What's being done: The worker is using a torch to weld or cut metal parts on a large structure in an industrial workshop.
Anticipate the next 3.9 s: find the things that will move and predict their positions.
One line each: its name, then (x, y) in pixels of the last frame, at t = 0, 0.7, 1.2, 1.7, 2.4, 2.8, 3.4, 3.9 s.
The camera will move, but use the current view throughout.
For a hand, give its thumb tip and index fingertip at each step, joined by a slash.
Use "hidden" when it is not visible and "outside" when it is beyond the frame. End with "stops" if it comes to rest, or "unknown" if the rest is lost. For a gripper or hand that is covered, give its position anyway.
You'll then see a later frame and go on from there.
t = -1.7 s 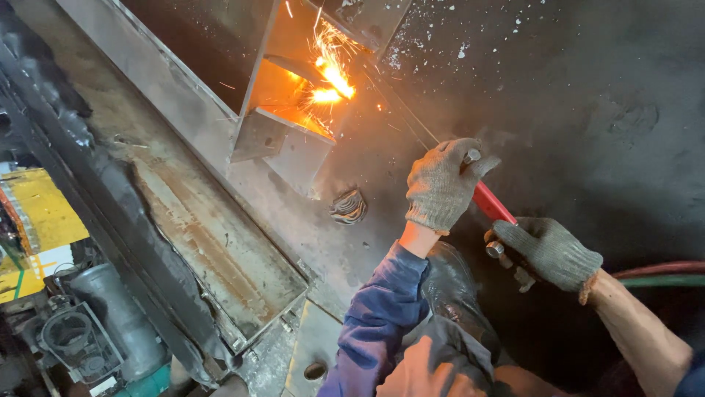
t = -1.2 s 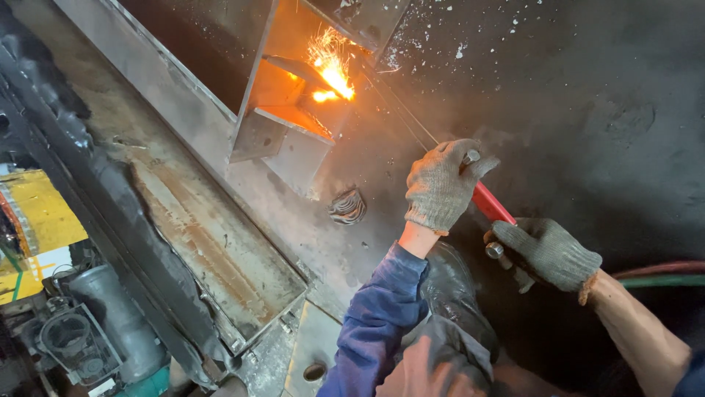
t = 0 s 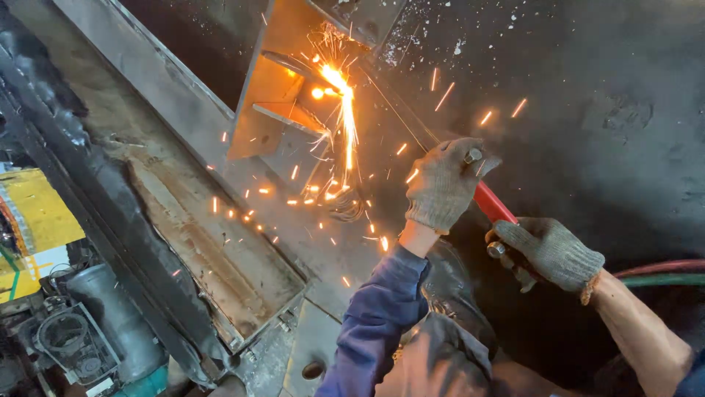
gas cutting torch with red handle: (484, 195) (483, 196) (482, 202) (447, 223) (416, 280) (446, 253) (439, 263) (441, 264)
steel chipping hammer: hidden hidden hidden hidden hidden hidden (378, 148) (422, 149)
left hand: (496, 161)/(480, 145) (497, 164)/(477, 148) (492, 172)/(480, 147) (448, 199)/(435, 183) (434, 252)/(418, 249) (444, 253)/(422, 242) (436, 261)/(416, 252) (444, 264)/(426, 250)
right hand: (495, 224)/(491, 244) (495, 225)/(492, 243) (494, 237)/(489, 242) (463, 264)/(461, 254) unknown

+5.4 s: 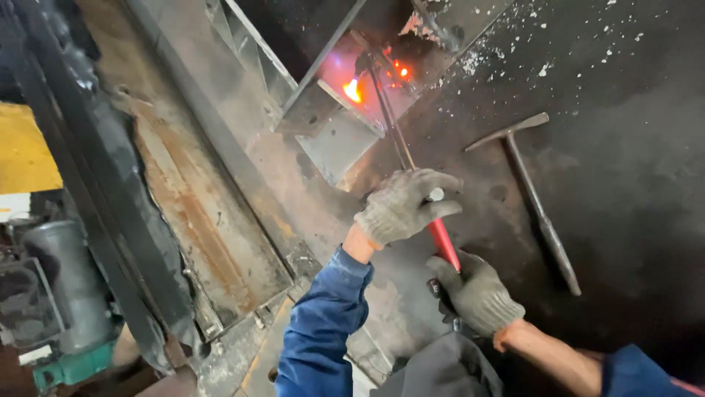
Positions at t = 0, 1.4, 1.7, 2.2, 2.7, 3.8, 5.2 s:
left hand: (459, 206)/(460, 184) (456, 183)/(446, 162) (458, 184)/(449, 161) (458, 183)/(450, 164) (458, 184)/(449, 166) (463, 191)/(452, 171) (462, 194)/(451, 174)
right hand: (433, 261)/(438, 266) (435, 240)/(425, 253) (436, 242)/(422, 252) (443, 238)/(427, 252) (444, 243)/(428, 257) (446, 248)/(429, 259) (445, 249)/(430, 261)

